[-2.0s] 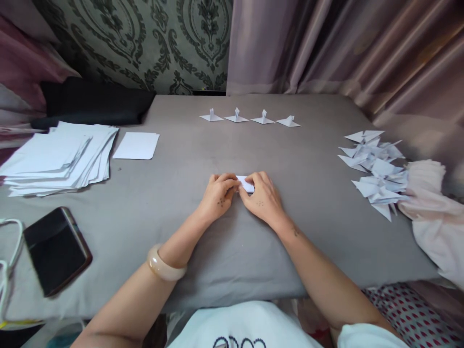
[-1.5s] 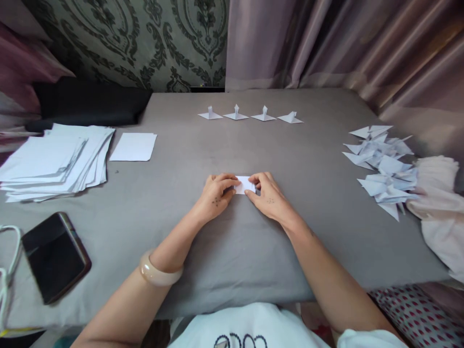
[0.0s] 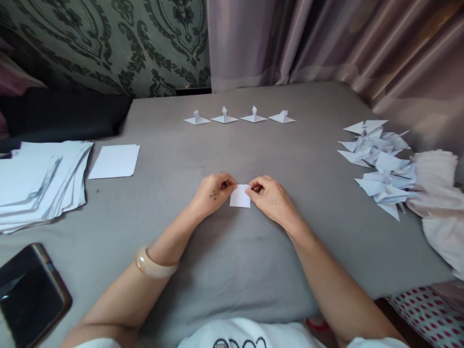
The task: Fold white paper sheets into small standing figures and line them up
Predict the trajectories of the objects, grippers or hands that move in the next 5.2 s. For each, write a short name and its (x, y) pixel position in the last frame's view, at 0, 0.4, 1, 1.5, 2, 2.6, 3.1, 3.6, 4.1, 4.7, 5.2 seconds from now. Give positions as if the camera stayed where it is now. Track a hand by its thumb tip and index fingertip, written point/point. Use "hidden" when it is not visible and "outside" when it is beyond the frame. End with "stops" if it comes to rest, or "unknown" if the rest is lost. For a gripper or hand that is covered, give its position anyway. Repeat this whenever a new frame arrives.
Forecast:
small folded white paper sheet: (240, 196) (240, 197) (241, 198) (244, 198) (246, 192) (242, 197) (235, 194) (230, 191) (233, 199) (229, 202) (231, 196)
left hand: (235, 187)/(236, 189) (233, 186)/(237, 189) (235, 189)/(236, 193) (231, 203)/(234, 203) (235, 206)/(238, 203) (230, 196)/(234, 198) (236, 184)/(232, 182) (236, 183)/(232, 183) (240, 191)/(241, 194) (239, 191)/(235, 191) (242, 188)/(239, 191)
right hand: (248, 190)/(248, 191) (251, 188)/(248, 190) (253, 191)/(247, 193) (254, 200)/(247, 198) (245, 202)/(240, 187) (249, 197)/(250, 194) (249, 192)/(249, 198) (244, 196)/(245, 199) (245, 194)/(244, 194) (240, 195)/(239, 193) (243, 191)/(242, 192)

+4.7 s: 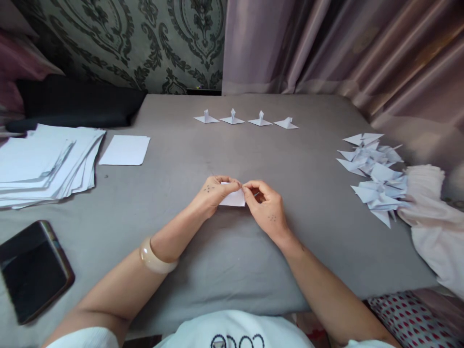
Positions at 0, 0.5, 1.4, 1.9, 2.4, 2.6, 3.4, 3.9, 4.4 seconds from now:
small folded white paper sheet: (233, 196) (236, 191) (236, 186) (237, 182) (236, 180) (237, 179) (230, 173) (245, 178) (238, 181)
narrow white paper strip: hidden hidden hidden (250, 181) (249, 179) (249, 178) (244, 198) hidden hidden
left hand: (244, 186)/(239, 187) (247, 183)/(244, 187) (247, 182)/(245, 184) (249, 186)/(248, 185) (248, 182)/(245, 185) (248, 183)/(245, 185) (240, 176)/(237, 176) (243, 180)/(244, 174) (232, 176)/(233, 171)
right hand: (245, 190)/(243, 189) (247, 186)/(246, 188) (247, 184)/(246, 186) (249, 183)/(248, 184) (250, 182)/(248, 182) (248, 183)/(249, 184) (250, 199)/(249, 203) (277, 181)/(268, 171) (253, 184)/(244, 185)

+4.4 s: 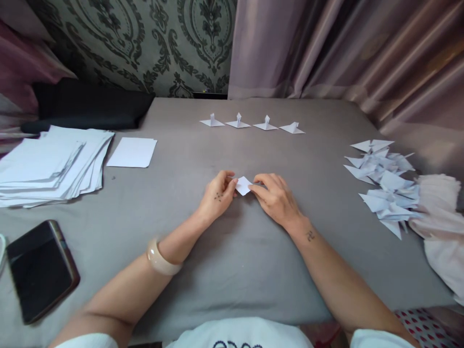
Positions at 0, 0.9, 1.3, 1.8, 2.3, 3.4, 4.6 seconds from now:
left hand: (237, 181)/(238, 176) (240, 193)/(240, 193) (237, 188)/(237, 190) (238, 187)/(235, 190) (239, 186)/(234, 190) (237, 197)/(242, 196) (240, 192)/(236, 188)
right hand: (258, 189)/(249, 190) (255, 192)/(251, 194) (253, 187)/(253, 190) (254, 186)/(256, 191) (254, 186)/(255, 191) (266, 182)/(267, 179) (249, 194)/(249, 184)

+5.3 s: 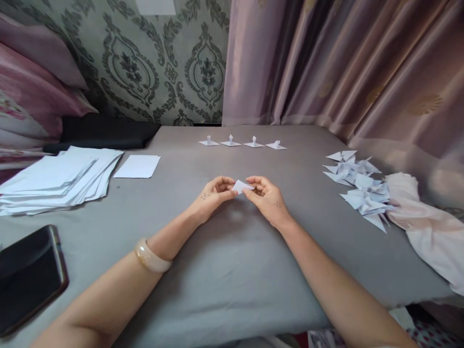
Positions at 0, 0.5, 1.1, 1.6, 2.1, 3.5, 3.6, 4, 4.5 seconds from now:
small folded white paper sheet: (241, 187) (234, 189) (230, 186) (231, 187) (232, 189) (233, 186) (235, 188) (239, 195) (236, 190)
left hand: (240, 192)/(236, 186) (242, 189)/(239, 190) (241, 191)/(235, 189) (243, 193)/(238, 196) (243, 196)/(237, 197) (243, 193)/(240, 192) (245, 195)/(243, 192) (241, 186)/(243, 194) (239, 187)/(235, 187)
right hand: (242, 190)/(246, 182) (242, 190)/(243, 193) (241, 193)/(240, 193) (243, 197)/(241, 200) (249, 197)/(246, 202) (256, 191)/(252, 187) (251, 190)/(245, 186) (247, 193)/(244, 196) (239, 195)/(241, 189)

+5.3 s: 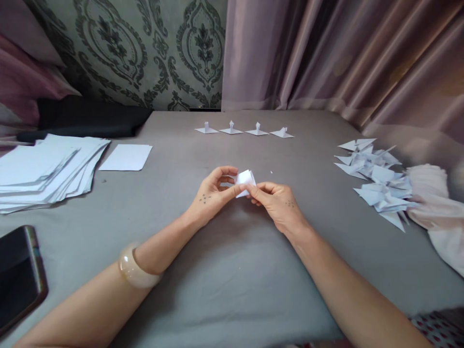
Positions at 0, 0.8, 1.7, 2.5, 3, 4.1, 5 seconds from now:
small folded white paper sheet: (245, 182) (244, 180) (243, 185) (230, 187) (233, 188) (233, 180) (232, 180)
left hand: (246, 186)/(239, 174) (236, 172)/(236, 173) (239, 183)/(237, 178) (222, 180)/(215, 166) (237, 212)/(236, 203) (238, 196)/(236, 198) (236, 192)/(235, 195)
right hand: (246, 185)/(246, 193) (249, 182)/(252, 190) (250, 185)/(250, 180) (246, 198)/(240, 189) (245, 203)/(239, 194) (253, 201)/(248, 201) (251, 196)/(250, 199)

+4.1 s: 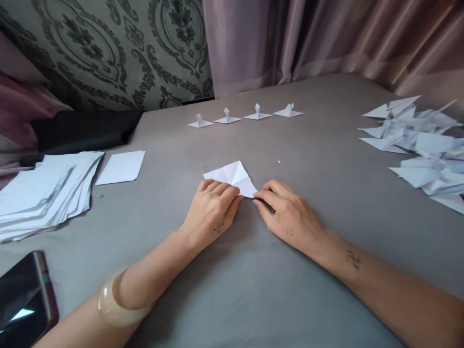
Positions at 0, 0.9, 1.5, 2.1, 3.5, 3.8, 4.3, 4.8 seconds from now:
left hand: (240, 197)/(239, 199) (238, 192)/(237, 195) (238, 191)/(235, 196) (237, 191)/(234, 196) (229, 188)/(229, 194) (232, 185)/(228, 195) (228, 181)/(230, 184) (229, 186)/(230, 185)
right hand: (259, 201)/(254, 200) (256, 194)/(256, 197) (256, 194)/(258, 199) (263, 190)/(265, 188) (260, 204)/(241, 200) (259, 206)/(241, 200) (248, 207)/(235, 192) (258, 204)/(248, 202)

